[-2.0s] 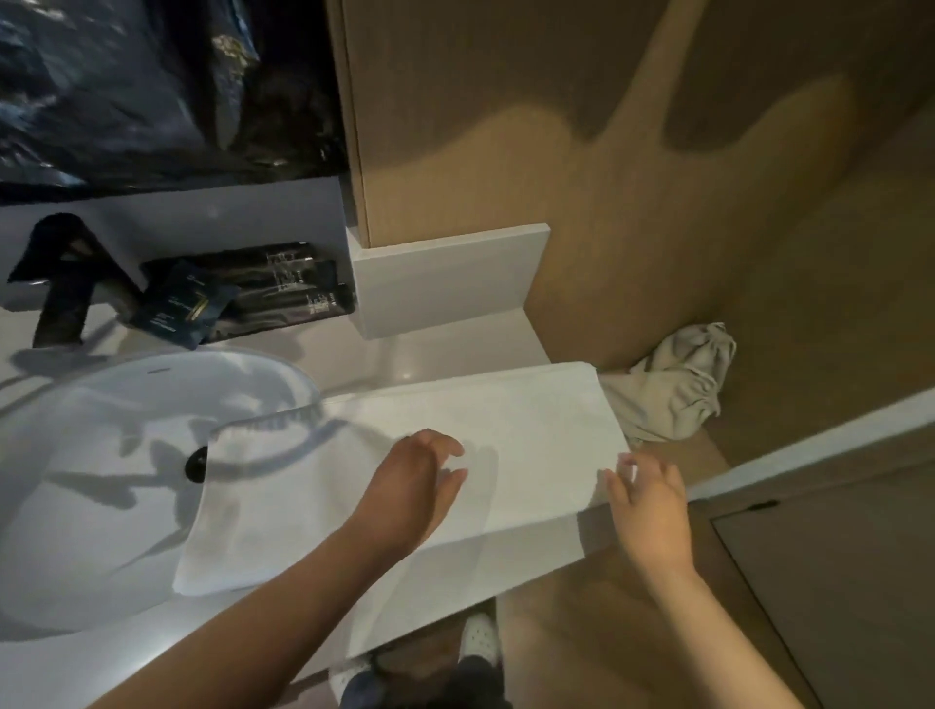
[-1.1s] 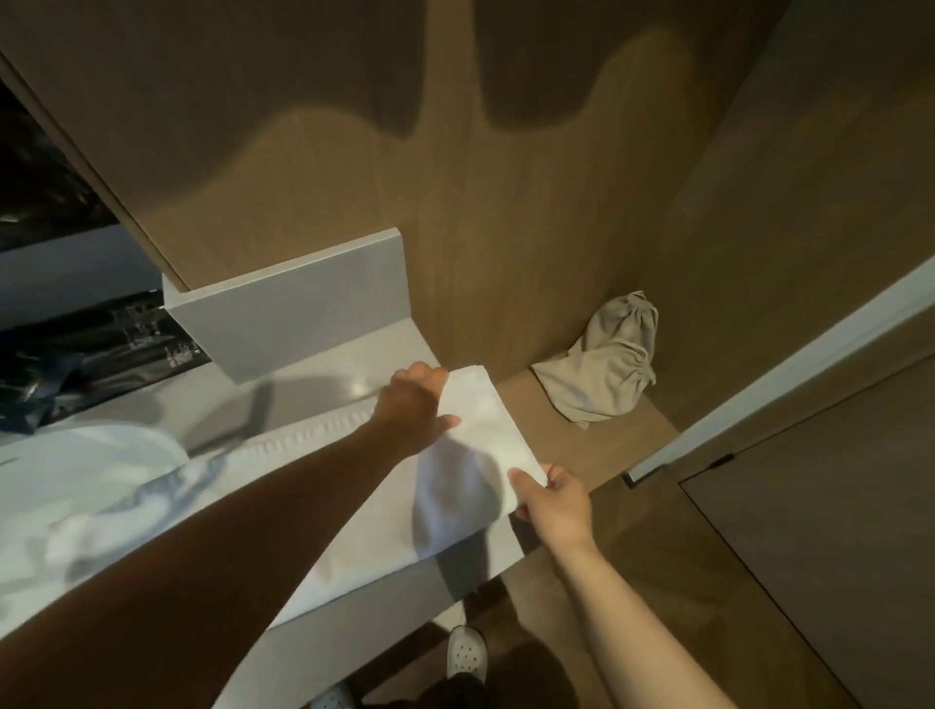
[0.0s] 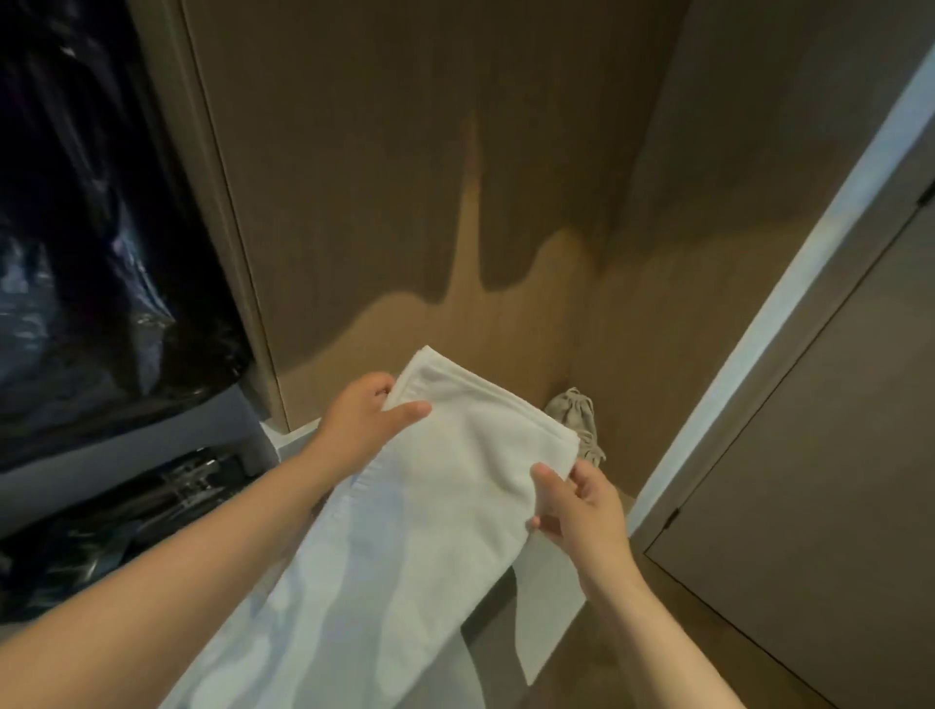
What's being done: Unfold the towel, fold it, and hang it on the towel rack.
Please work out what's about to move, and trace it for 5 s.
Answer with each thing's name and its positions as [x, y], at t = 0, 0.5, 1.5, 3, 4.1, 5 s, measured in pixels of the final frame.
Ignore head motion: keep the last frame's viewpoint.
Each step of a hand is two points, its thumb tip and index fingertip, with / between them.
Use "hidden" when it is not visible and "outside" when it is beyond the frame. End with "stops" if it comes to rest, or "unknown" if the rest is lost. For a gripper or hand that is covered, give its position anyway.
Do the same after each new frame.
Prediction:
folded white towel: [373, 585] [290, 304] hidden outside outside outside
left hand: [428, 402]/[402, 407] outside/[284, 26] unknown
right hand: [539, 463]/[532, 454] [537, 167]/[545, 147] unknown

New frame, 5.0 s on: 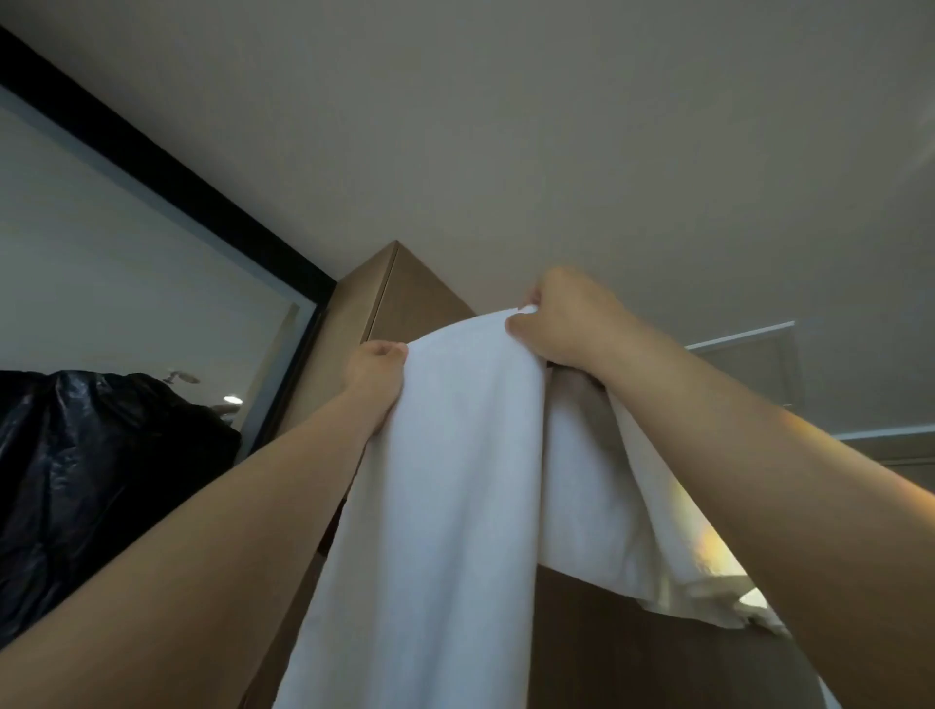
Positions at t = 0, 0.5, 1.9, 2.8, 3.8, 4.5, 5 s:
folded white towel: [446, 519] [440, 531] [452, 521] [427, 526] [444, 491] [447, 484] [446, 482]
left hand: [400, 342]/[403, 348] [392, 365]/[394, 407] [395, 355]/[382, 381] [386, 397]/[392, 427] [377, 363]/[377, 395] [385, 356]/[385, 374] [373, 409]/[393, 452]
right hand: [523, 321]/[538, 329] [481, 330]/[523, 336] [514, 317]/[513, 303] [501, 331]/[568, 296] [507, 356]/[504, 316] [473, 370]/[527, 350] [483, 370]/[521, 335]

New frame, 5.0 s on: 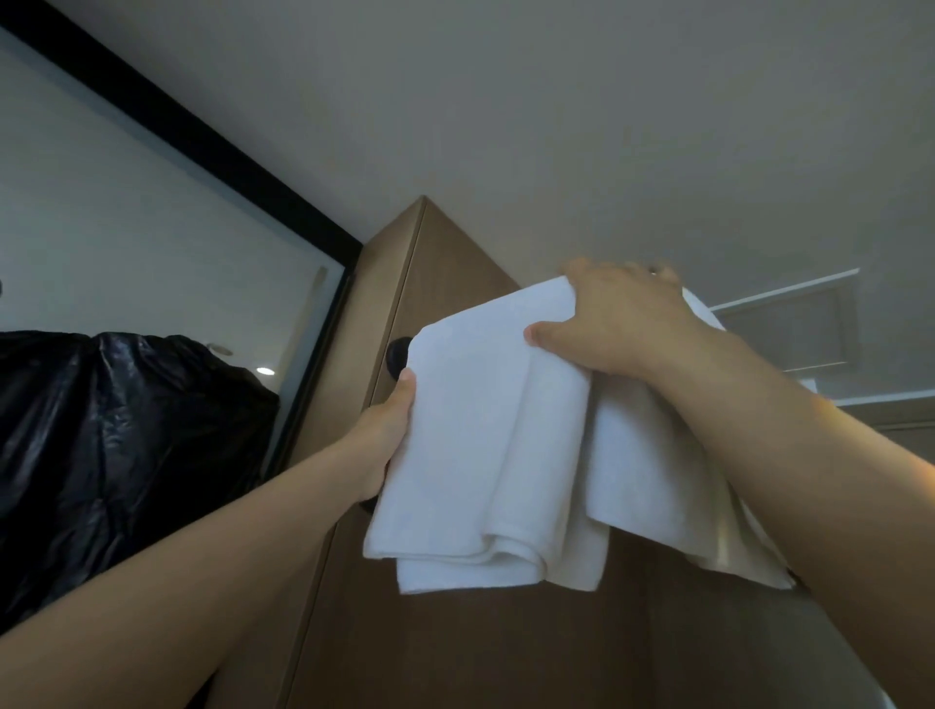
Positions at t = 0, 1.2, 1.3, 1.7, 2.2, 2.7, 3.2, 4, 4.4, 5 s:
folded white towel: [489, 439] [474, 432] [474, 435] [479, 430] [490, 427] [502, 428] [509, 425] [495, 422] [490, 421] [492, 429]
rumpled white towel: [665, 460] [665, 460] [665, 460] [665, 460] [665, 460] [780, 393] [724, 396] [720, 414] stops
left hand: [411, 367]/[432, 411] [383, 391]/[396, 450] [376, 390]/[393, 445] [422, 407]/[423, 394] [447, 416]/[470, 429] [459, 426]/[480, 445] [490, 428]/[494, 440] [527, 480]/[506, 457] [523, 512]/[485, 533] [561, 573]/[540, 558]
right hand: [529, 320]/[567, 283] [532, 427]/[530, 396] [527, 432]/[535, 400] [516, 428]/[534, 396] [538, 574]/[551, 482] [722, 510]/[781, 380] [590, 437]/[623, 375] [556, 489]/[542, 480] [568, 523]/[570, 483] [579, 512]/[582, 507]

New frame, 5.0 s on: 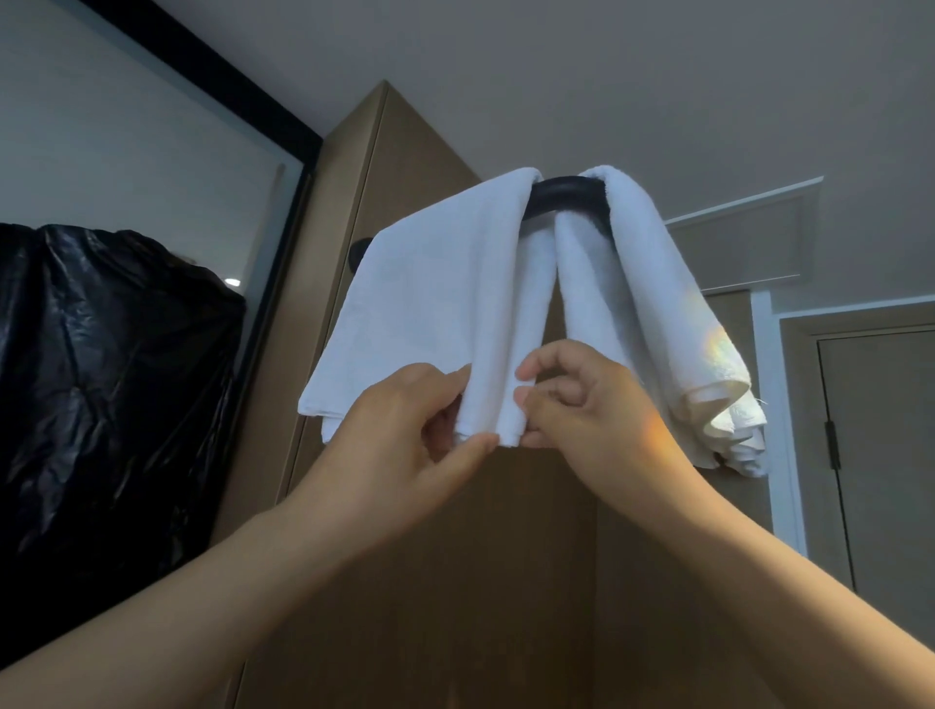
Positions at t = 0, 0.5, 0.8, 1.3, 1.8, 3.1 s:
left hand: [492, 430]/[478, 422] [407, 395]/[428, 385] [356, 366]/[373, 393] [375, 385]/[402, 398] [370, 382]/[395, 387] [371, 391]/[393, 401]
right hand: [516, 387]/[518, 382] [481, 372]/[516, 396] [476, 381]/[508, 396] [475, 383]/[498, 396] [477, 384]/[494, 395] [476, 407]/[528, 451]

